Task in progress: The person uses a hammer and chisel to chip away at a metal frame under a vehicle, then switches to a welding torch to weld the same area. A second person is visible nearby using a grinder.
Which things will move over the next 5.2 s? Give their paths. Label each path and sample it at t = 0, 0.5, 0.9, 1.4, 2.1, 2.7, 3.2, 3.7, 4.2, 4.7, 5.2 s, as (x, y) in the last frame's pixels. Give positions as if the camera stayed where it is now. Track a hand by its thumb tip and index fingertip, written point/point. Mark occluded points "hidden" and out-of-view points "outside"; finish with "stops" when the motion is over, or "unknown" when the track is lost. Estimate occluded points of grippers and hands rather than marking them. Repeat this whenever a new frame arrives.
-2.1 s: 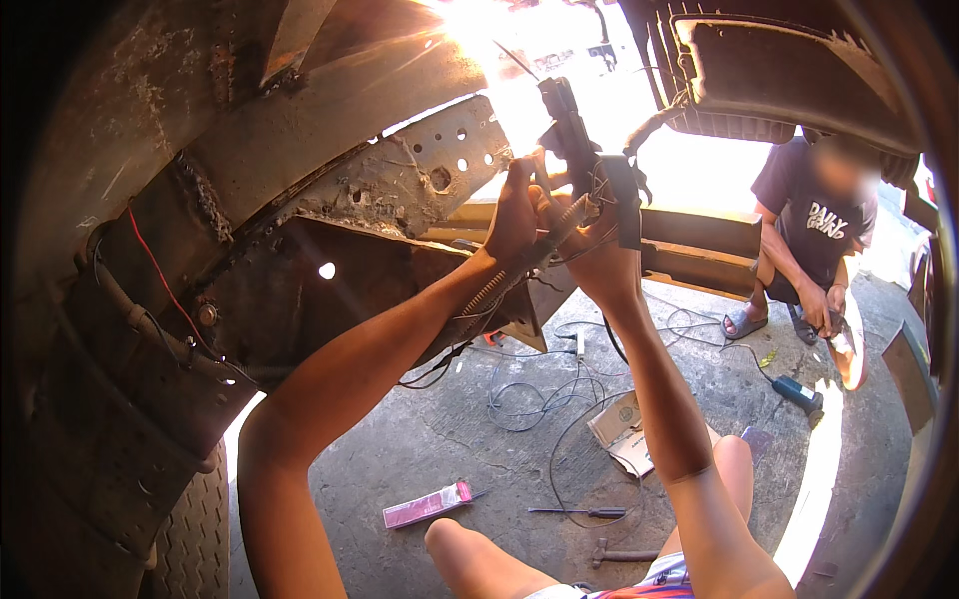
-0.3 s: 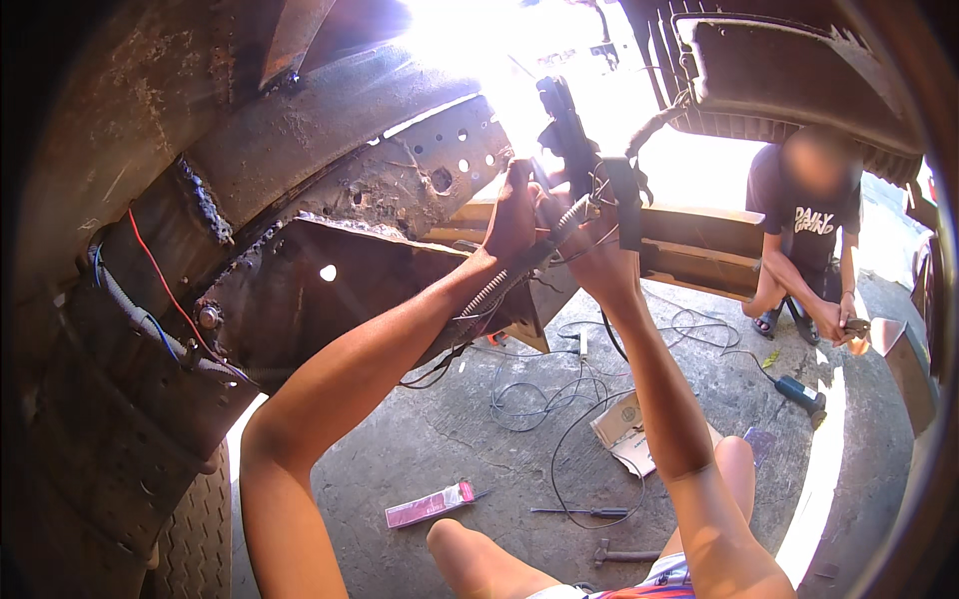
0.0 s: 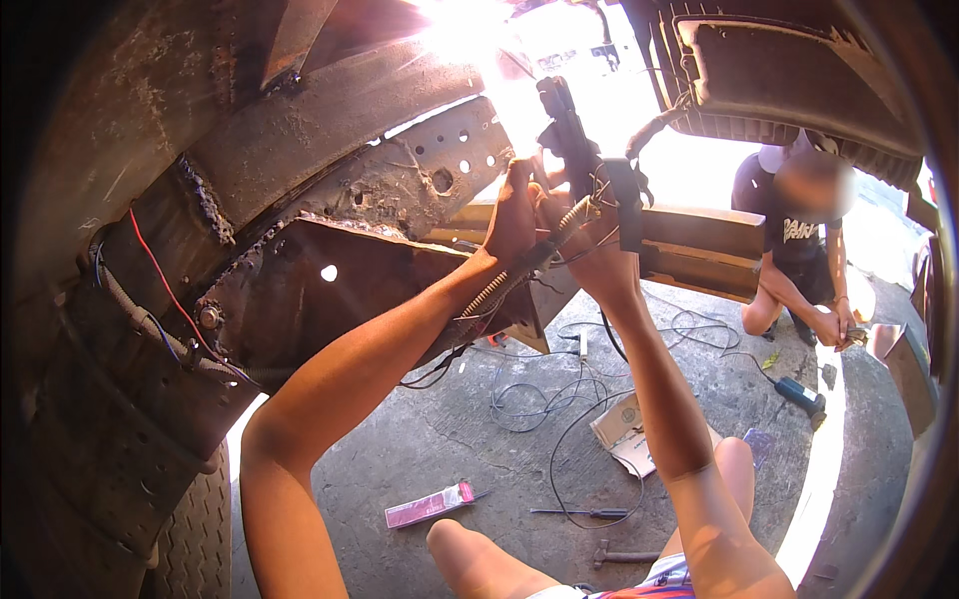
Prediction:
black welding electrode holder: (569, 138) (570, 137) (570, 137) (566, 134) (564, 133) (565, 134) (565, 132) (563, 131) (563, 131) (560, 129) (616, 199)
left hand: (567, 200)/(536, 146) (540, 187)/(532, 168) (527, 165)/(539, 164) (513, 151)/(543, 156) (514, 148)/(548, 156) (519, 143)/(554, 148) (525, 142)/(560, 144) (521, 139)/(549, 139) (516, 138)/(553, 145) (516, 137)/(548, 144) (569, 182)/(576, 176)
right hand: (541, 199)/(563, 164) (547, 200)/(569, 175) (545, 199)/(566, 163) (535, 191)/(559, 167) (531, 194)/(554, 142) (532, 194)/(553, 141) (531, 196)/(557, 141) (530, 193)/(554, 139) (528, 189)/(550, 137) (523, 189)/(545, 139) (580, 235)/(607, 194)

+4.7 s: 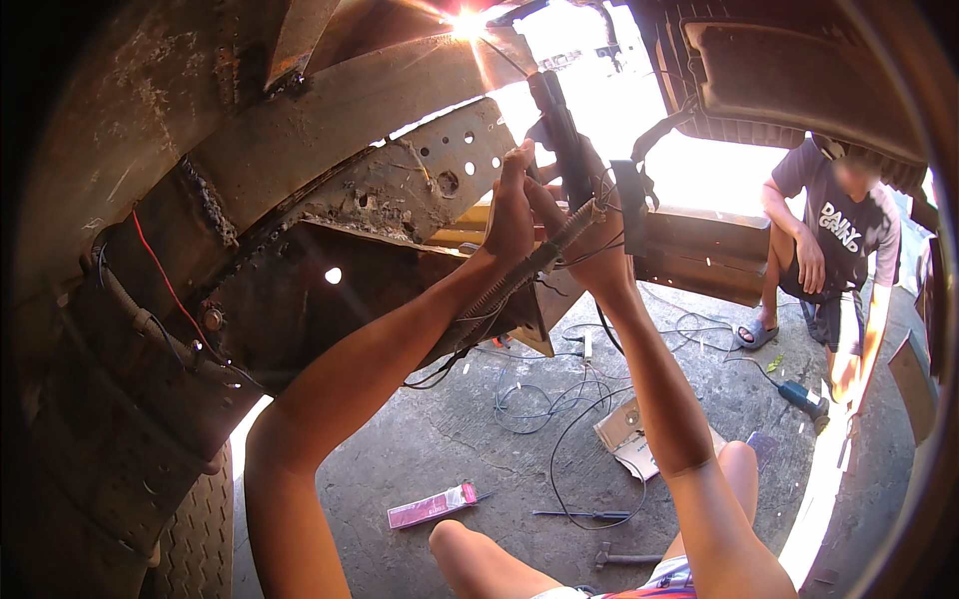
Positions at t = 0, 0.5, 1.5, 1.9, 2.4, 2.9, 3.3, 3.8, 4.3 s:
black welding electrode holder: (563, 132) (619, 202) (666, 471) (639, 484) (611, 516) (639, 495) (656, 517) (671, 513) hidden
left hand: (519, 140)/(552, 147) (572, 186)/(580, 179) (618, 217)/(610, 271) (616, 221)/(594, 257) (614, 233)/(593, 253) (598, 245)/(583, 251) (582, 250)/(571, 251) (560, 255)/(547, 251) (519, 206)/(501, 185)
right hand: (526, 192)/(548, 143) (583, 238)/(610, 197) (645, 478)/(659, 475) (624, 498)/(641, 488) (602, 532)/(616, 519) (621, 506)/(638, 500) (636, 520)/(664, 521) (641, 524)/(672, 520) (642, 480)/(652, 455)

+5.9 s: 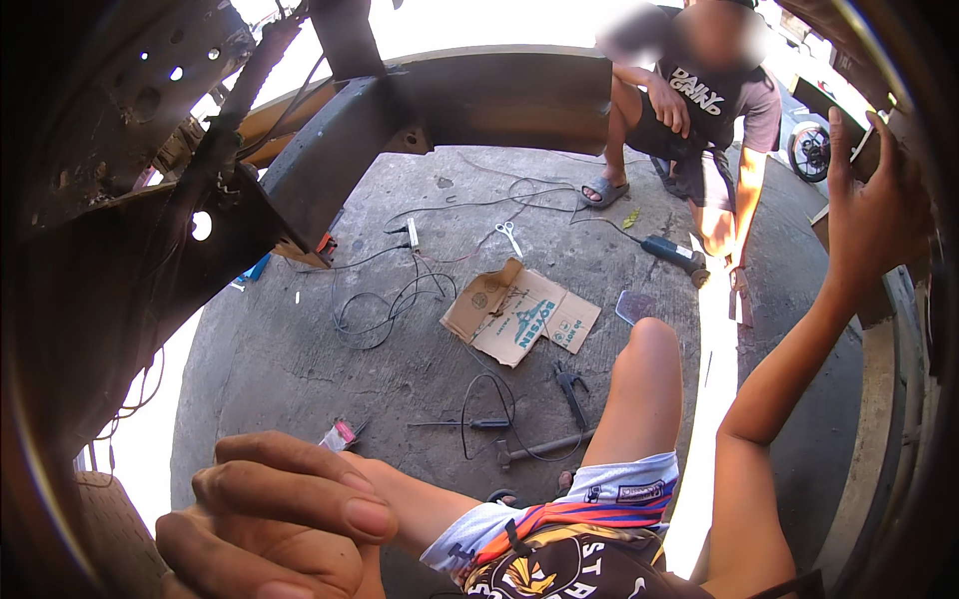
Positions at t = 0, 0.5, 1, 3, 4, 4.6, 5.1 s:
left hand: outside (430, 532)/(412, 411) (501, 437)/(501, 422) (526, 314)/(545, 321) (548, 331)/(563, 340) stops
right hand: (842, 127)/(874, 116) (831, 126)/(870, 116) (831, 124)/(872, 120) (852, 149)/(881, 127) (841, 147)/(875, 114) (821, 138)/(871, 113) (821, 140)/(872, 114)

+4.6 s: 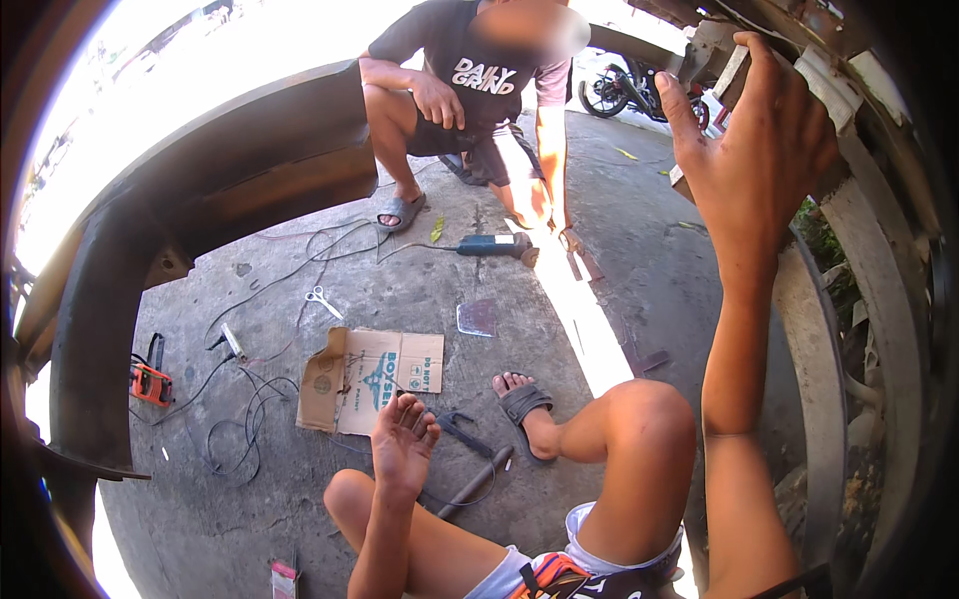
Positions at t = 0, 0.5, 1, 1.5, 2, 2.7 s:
right hand: (663, 77)/(735, 33) (663, 79)/(737, 34) (668, 82)/(737, 34) (679, 87)/(743, 38) (678, 92)/(743, 39) (668, 89)/(736, 33)

